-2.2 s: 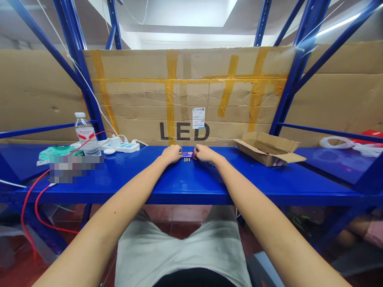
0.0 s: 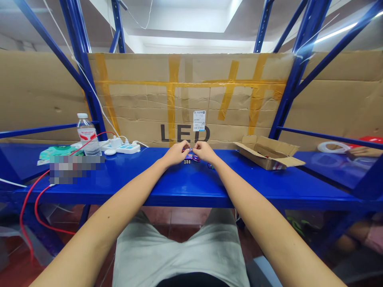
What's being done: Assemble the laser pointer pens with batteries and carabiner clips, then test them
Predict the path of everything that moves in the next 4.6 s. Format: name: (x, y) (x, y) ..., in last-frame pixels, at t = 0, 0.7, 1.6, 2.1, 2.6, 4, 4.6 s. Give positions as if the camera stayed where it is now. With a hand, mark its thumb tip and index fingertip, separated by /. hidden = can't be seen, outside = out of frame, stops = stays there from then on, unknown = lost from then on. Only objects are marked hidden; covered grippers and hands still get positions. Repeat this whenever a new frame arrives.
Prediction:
left hand: (188, 151)/(190, 149) (188, 153)/(190, 153) (191, 149)/(192, 148) (171, 128)/(187, 137) stops

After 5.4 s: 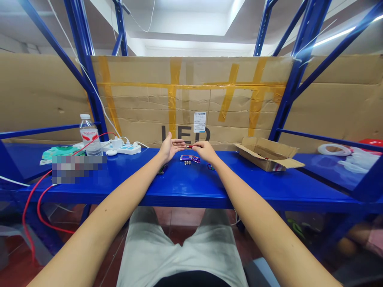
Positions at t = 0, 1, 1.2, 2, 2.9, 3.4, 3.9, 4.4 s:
red laser pointer pen: (193, 146) (197, 143) (199, 141) (196, 143) (195, 144) (188, 148) (189, 149) (188, 154)
left hand: (169, 131)/(184, 140) (169, 132)/(183, 139) (170, 132)/(183, 141) (170, 132)/(182, 141) (175, 133)/(183, 142) (186, 147)/(186, 147) (187, 147)/(186, 147) (185, 154)/(186, 153)
right hand: (192, 147)/(190, 149) (197, 143)/(196, 147) (198, 141)/(197, 145) (197, 144)/(195, 146) (195, 144)/(193, 145) (193, 152)/(190, 148) (196, 150)/(193, 150) (195, 156)/(192, 155)

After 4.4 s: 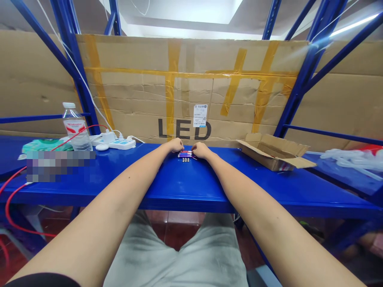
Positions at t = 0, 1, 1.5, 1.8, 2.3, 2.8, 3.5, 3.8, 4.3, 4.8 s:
purple laser pointer pen: hidden hidden hidden hidden (187, 149) (167, 151) (163, 156) (176, 160) (181, 154) (179, 154)
left hand: (183, 150)/(184, 149) (186, 153)/(186, 152) (184, 151)/(186, 153) (186, 152)/(184, 153) (191, 147)/(182, 152) (164, 154)/(167, 155) (162, 160)/(164, 161) (177, 161)/(176, 162) (184, 158)/(184, 159) (180, 161)/(182, 161)
right hand: (194, 152)/(190, 152) (195, 152)/(189, 151) (195, 152)/(188, 151) (195, 153)/(188, 152) (195, 153)/(188, 151) (177, 154)/(171, 157) (166, 166)/(163, 170) (187, 172)/(185, 170) (201, 154)/(199, 148) (199, 152)/(196, 148)

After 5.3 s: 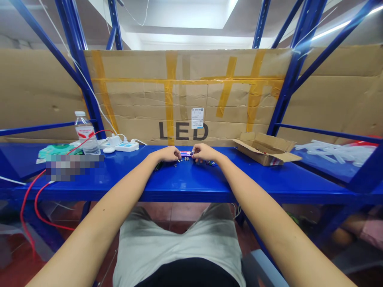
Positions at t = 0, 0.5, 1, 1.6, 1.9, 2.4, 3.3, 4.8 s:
purple laser pointer pen: (178, 155) (177, 155) (176, 155) (187, 152) (187, 150) (183, 150) (179, 156) (181, 155)
left hand: (176, 160)/(180, 161) (177, 162)/(179, 161) (176, 162)/(176, 162) (189, 151)/(191, 152) (188, 152)/(193, 152) (184, 153)/(187, 154) (178, 164)/(177, 165) (181, 159)/(181, 160)

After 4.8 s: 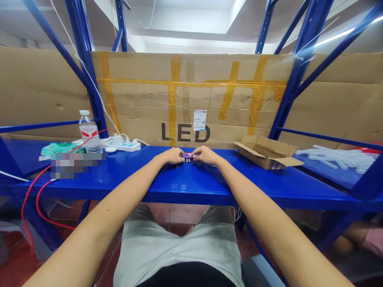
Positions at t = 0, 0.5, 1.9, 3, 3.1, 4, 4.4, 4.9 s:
purple laser pointer pen: (183, 156) (182, 156) (179, 157) (188, 151) stops
left hand: (182, 161)/(182, 162) (181, 163)/(182, 163) (176, 166)/(181, 166) (190, 151)/(189, 153) stops
right hand: (194, 160)/(190, 159) (193, 161)/(191, 161) (192, 160)/(192, 161) (191, 155)/(187, 156) (191, 154)/(188, 154) (191, 152)/(192, 153) (192, 151)/(191, 153) (193, 153)/(194, 150)

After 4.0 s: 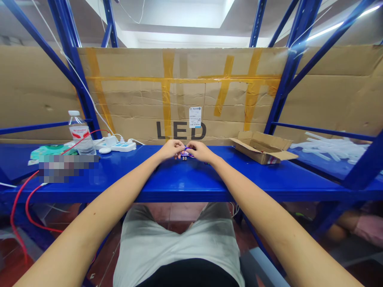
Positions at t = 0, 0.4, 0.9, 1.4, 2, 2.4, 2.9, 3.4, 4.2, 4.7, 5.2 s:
purple laser pointer pen: (186, 149) (186, 148) (186, 148) (186, 148) (186, 149) (186, 148) (186, 148) (186, 149) (182, 143) (171, 143) (174, 143)
left hand: (186, 148)/(184, 150) (187, 148)/(185, 150) (186, 147)/(185, 149) (187, 147)/(185, 149) (187, 148)/(185, 151) (187, 148)/(185, 150) (186, 148)/(185, 150) (187, 149)/(186, 150) (178, 139)/(178, 140) (173, 136)/(174, 135) (175, 138)/(177, 138)
right hand: (187, 150)/(188, 151) (188, 148)/(188, 151) (189, 150)/(190, 147) (189, 147)/(189, 153) (188, 149)/(188, 150) (187, 149)/(187, 148) (186, 150)/(190, 149) (188, 149)/(188, 151) (198, 146)/(201, 151) (203, 163)/(203, 159) (200, 165)/(199, 162)

